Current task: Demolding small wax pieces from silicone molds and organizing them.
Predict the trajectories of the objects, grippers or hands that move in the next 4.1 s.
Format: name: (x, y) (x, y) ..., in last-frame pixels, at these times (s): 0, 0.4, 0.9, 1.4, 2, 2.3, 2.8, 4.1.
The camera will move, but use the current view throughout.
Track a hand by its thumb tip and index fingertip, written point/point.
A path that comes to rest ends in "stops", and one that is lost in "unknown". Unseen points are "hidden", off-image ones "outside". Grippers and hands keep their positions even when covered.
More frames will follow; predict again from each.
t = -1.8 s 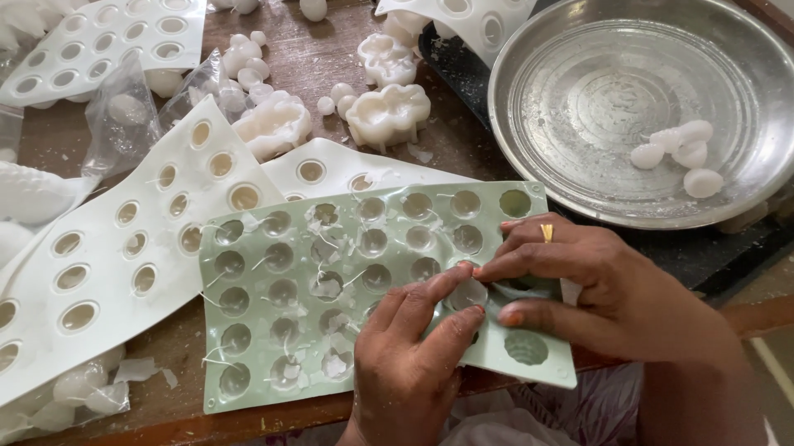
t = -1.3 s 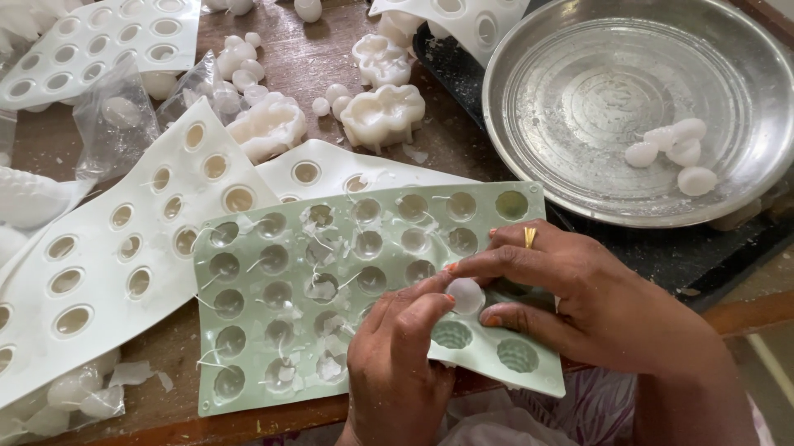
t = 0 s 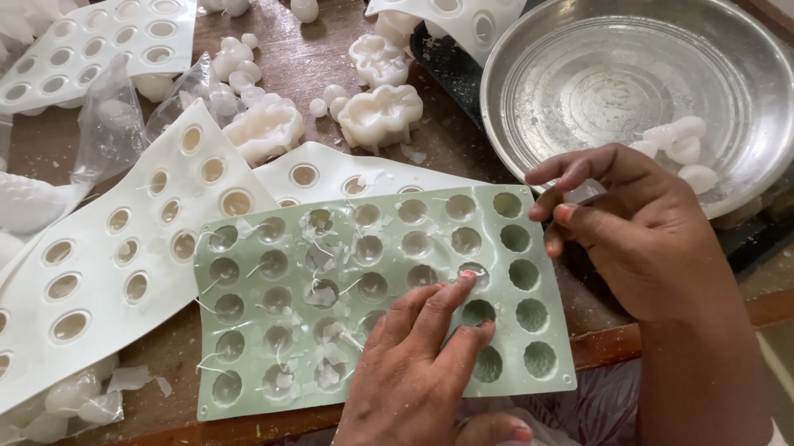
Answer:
small white wax piece: (583, 195) (611, 171) (607, 198) stops
small white wax piece: (473, 275) (473, 275) (473, 275) (467, 277) (458, 280) (452, 277) (441, 272) (475, 286)
left hand: (531, 425)/(476, 330) (530, 404)/(478, 333) (526, 397)/(485, 336) (486, 372)/(470, 334) (452, 330)/(433, 328) (451, 331)/(438, 328) (435, 317)/(423, 304) (463, 326)/(454, 324)
right hand: (570, 209)/(571, 179) (582, 178)/(612, 139) (480, 283)/(481, 264) (571, 231)/(541, 191) (484, 322)/(492, 284) (481, 325)/(452, 258) (462, 313)/(459, 263) (501, 332)/(469, 238)

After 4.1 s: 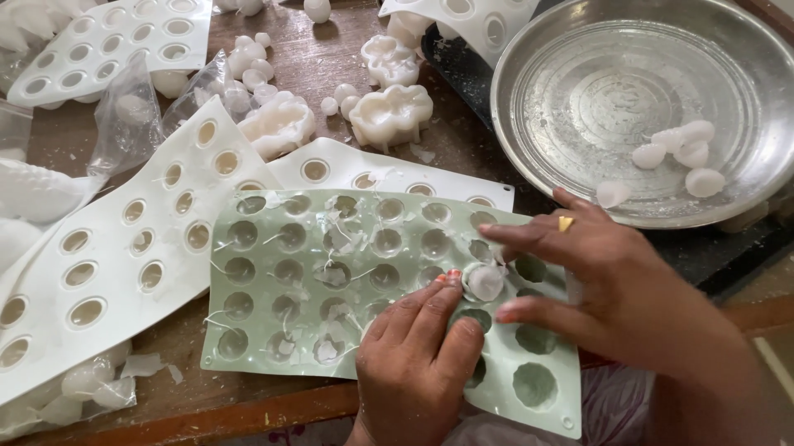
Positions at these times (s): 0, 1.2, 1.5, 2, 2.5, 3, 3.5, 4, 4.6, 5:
green silicone mold: (387, 295) (397, 300) (396, 304) (397, 305) (408, 304) (406, 309) (404, 305) (403, 307) (397, 305) (396, 306)
small white wax piece: (485, 282) (563, 212) (584, 193) stops
small white wax piece: (490, 243) (490, 243) (490, 243) (488, 255) (464, 254) (467, 275) (452, 276) stops
left hand: (472, 322)/(463, 319) (483, 378)/(476, 339) (533, 422)/(469, 357) (556, 388)/(463, 365) (540, 363)/(471, 368) (464, 304)/(461, 247) (450, 297)/(444, 253) stops
right hand: (509, 329)/(479, 235) (525, 276)/(488, 211) (498, 294)/(472, 240) (499, 307)/(484, 237) (501, 275)/(500, 243) (508, 324)/(486, 255) (585, 309)/(534, 226) (565, 271)/(534, 267) (530, 280)/(494, 273) (524, 289)/(493, 283)

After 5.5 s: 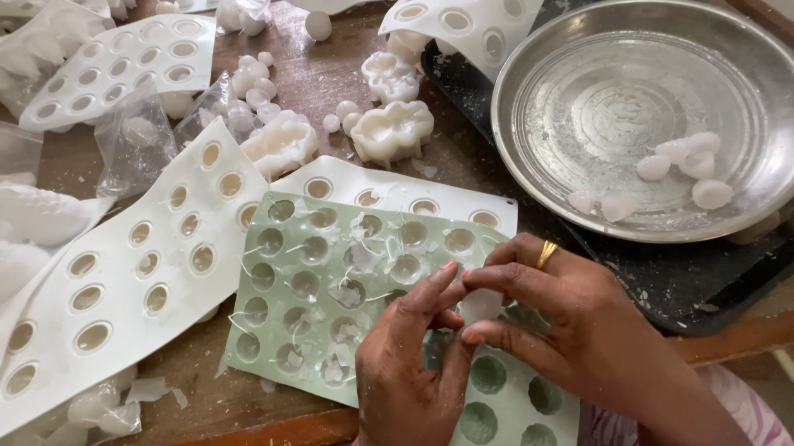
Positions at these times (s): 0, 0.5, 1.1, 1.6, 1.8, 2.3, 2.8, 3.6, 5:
green silicone mold: (403, 320) (403, 320) (405, 323) (415, 317) (419, 315) (422, 314) (411, 311) (409, 311) (416, 303)
small white wax piece: (480, 306) (648, 186) (638, 201) stops
small white wax piece with wick: (517, 259) (517, 259) (517, 259) (517, 259) (517, 259) (511, 239) (491, 301) (463, 290) (594, 209)
left hand: (479, 327)/(448, 263) (487, 328)/(469, 291) (521, 376)/(526, 307) (521, 368)/(513, 307) (513, 360)/(508, 316) (521, 360)/(489, 302) (499, 331)/(470, 285) (470, 309)/(451, 275) (425, 360)/(403, 292)
right hand: (476, 332)/(474, 278) (553, 237)/(558, 196) (520, 290)/(530, 254) (536, 256)/(540, 256) (541, 254)/(537, 254) (546, 227)/(529, 230) (511, 306)/(519, 293) (522, 272)/(540, 250) (585, 231)/(586, 215)

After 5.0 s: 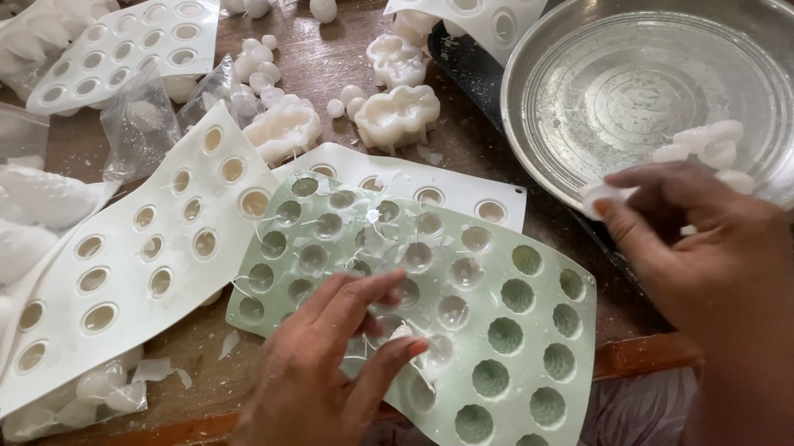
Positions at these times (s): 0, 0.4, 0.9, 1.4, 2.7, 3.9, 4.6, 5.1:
green silicone mold: (416, 297) (408, 301) (400, 284) (392, 267) (387, 245) (387, 238) (391, 239) (397, 243)
small white wax piece with wick: (603, 199) (549, 165) stops
small white wax cone: (404, 339) (400, 345) (408, 320) (408, 320) (455, 246) (445, 249) (443, 247) (449, 246)
small white wax piece: (422, 393) (422, 393) (422, 393) (422, 393) (412, 300) (428, 294) (432, 294) (459, 277)
left hand: (424, 356)/(402, 287) (391, 427)/(381, 318) (395, 390)/(371, 279) (438, 439)/(421, 422) (392, 294)/(404, 277) (407, 297)/(412, 274) (411, 300)/(406, 273) (426, 314)/(424, 295)
right hand: (594, 222)/(595, 205) (516, 278)/(512, 236) (446, 445)/(441, 346) (444, 365)/(453, 312) (413, 329)/(433, 265) (425, 312)/(453, 292) (420, 308)/(455, 270) (474, 262)/(477, 245)

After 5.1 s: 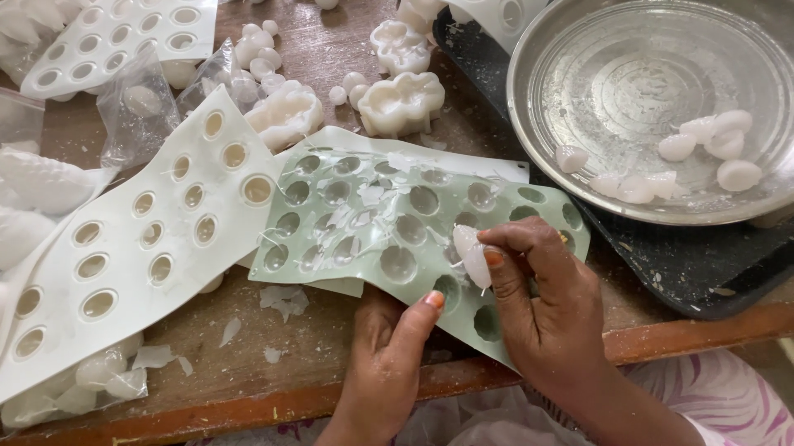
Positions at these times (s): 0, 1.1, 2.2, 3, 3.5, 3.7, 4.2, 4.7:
green silicone mold: (412, 235) (418, 245) (418, 247) (428, 261) (428, 261) (420, 258) (417, 268) (419, 276)
small white wax cone: (466, 239) hidden (583, 236) (630, 189) (654, 164) (663, 155) stops
small white wax piece: (480, 266) hidden (597, 213) (647, 194) (673, 183) (683, 180) stops
small white wax piece: hidden (478, 281) (559, 212) (604, 193) (630, 181) (640, 177) stops
left hand: (440, 306)/(436, 288) (444, 295)/(425, 253) (445, 300)/(424, 275) (437, 326)/(423, 305) (463, 340)/(444, 309) (523, 376)/(522, 316) (446, 341)/(477, 295) (342, 333)/(356, 249)
right hand: (492, 255)/(496, 238) (453, 326)/(457, 250) (605, 204)/(588, 194) (586, 214)/(610, 154) (628, 178)/(640, 151) (517, 223)/(523, 176) (499, 255)/(514, 188) (510, 251)/(523, 207)

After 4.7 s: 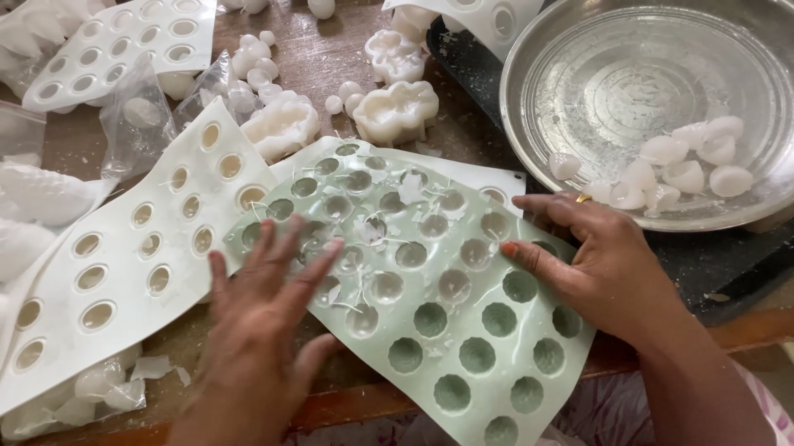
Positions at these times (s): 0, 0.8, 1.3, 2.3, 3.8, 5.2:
green silicone mold: (409, 279) (381, 274) (595, 125) (471, 104) (380, 235) (377, 219)
left hand: (333, 337)/(344, 253) (261, 259)/(240, 233) outside outside (377, 268)/(321, 190) (409, 310)/(403, 271)
right hand: (501, 252)/(515, 207) (459, 257)/(466, 204) (596, 166)/(577, 138) (560, 198)/(523, 115) (434, 295)/(421, 278) (429, 298)/(436, 278)

